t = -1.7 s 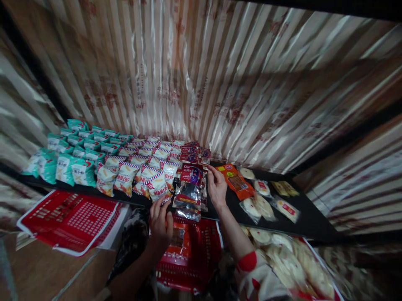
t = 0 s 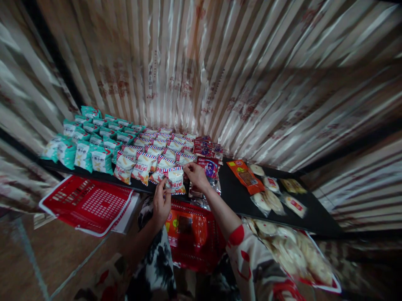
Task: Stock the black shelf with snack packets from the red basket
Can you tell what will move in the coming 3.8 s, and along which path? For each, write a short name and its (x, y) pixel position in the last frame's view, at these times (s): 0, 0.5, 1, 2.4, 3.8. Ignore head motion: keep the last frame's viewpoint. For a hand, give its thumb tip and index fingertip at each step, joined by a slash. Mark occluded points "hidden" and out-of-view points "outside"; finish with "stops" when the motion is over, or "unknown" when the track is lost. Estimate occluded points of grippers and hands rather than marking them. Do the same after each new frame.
dark red foil snack packet: hidden hidden hidden (188, 228) (193, 256)
left hand: (167, 191)/(166, 180) (166, 186)/(169, 179) (163, 179)/(161, 169) (178, 223)/(183, 218) (185, 258)/(188, 259)
right hand: (184, 166)/(184, 170) (193, 168)/(191, 171) (192, 167)/(191, 171) (196, 214)/(190, 207) (199, 257)/(195, 254)

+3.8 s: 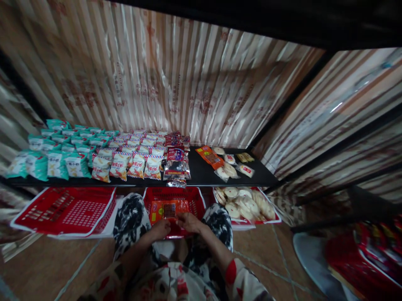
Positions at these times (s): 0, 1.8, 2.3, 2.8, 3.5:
dark red foil snack packet: (174, 225) (173, 241) (178, 243) (175, 203) (178, 139)
right hand: (178, 223)/(175, 223) (182, 232)/(178, 234) (185, 232)/(181, 234) (191, 196)/(188, 200) unknown

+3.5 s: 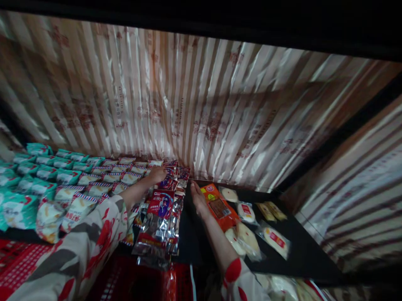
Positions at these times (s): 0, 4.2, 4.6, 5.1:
left hand: (166, 171)/(166, 174) (169, 181)/(170, 177) (172, 193)/(172, 192) unknown

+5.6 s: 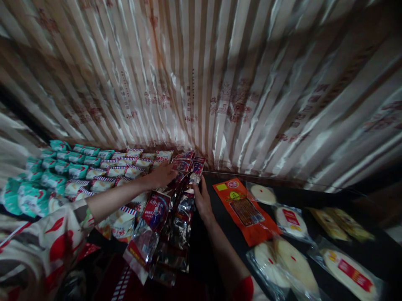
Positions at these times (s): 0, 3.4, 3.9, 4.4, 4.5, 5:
orange snack stick packet: hidden (158, 286) outside outside outside outside
right hand: (195, 182)/(202, 175) (141, 300)/outside outside outside outside outside

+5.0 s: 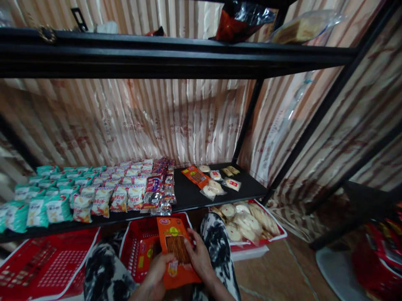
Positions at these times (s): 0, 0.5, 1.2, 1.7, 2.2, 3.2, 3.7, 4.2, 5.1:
orange snack stick packet: (177, 251) (186, 226) (203, 202) (191, 198) (190, 200) (189, 192) (190, 187) (193, 181) (184, 172)
orange snack packet with yellow sticker: (196, 176) (196, 176) (196, 176) (196, 173) (198, 175) (209, 177) stops
left hand: (177, 254)/(179, 247) (185, 231)/(186, 226) (202, 200)/(201, 196) (190, 195)/(186, 193) (190, 198)/(187, 199) (188, 189)/(184, 186) (189, 186)/(185, 185) (191, 183)/(186, 178) (188, 180)/(189, 176)
right hand: (186, 238)/(186, 231) (192, 217)/(192, 220) (210, 193)/(207, 195) (198, 178)/(194, 177) (192, 180)/(190, 176) (197, 176)/(195, 182) (199, 185)/(199, 185) (202, 180)/(201, 179) (192, 172)/(191, 169)

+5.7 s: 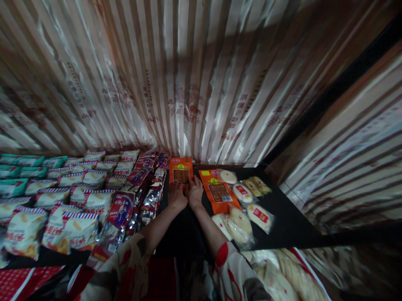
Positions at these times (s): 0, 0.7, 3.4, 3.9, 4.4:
orange snack stick packet: (110, 298) (110, 298) (110, 298) outside outside
left hand: (184, 193)/(182, 184) (179, 232)/(185, 216) unknown
right hand: (189, 185)/(188, 179) (186, 215)/(179, 207) outside outside outside

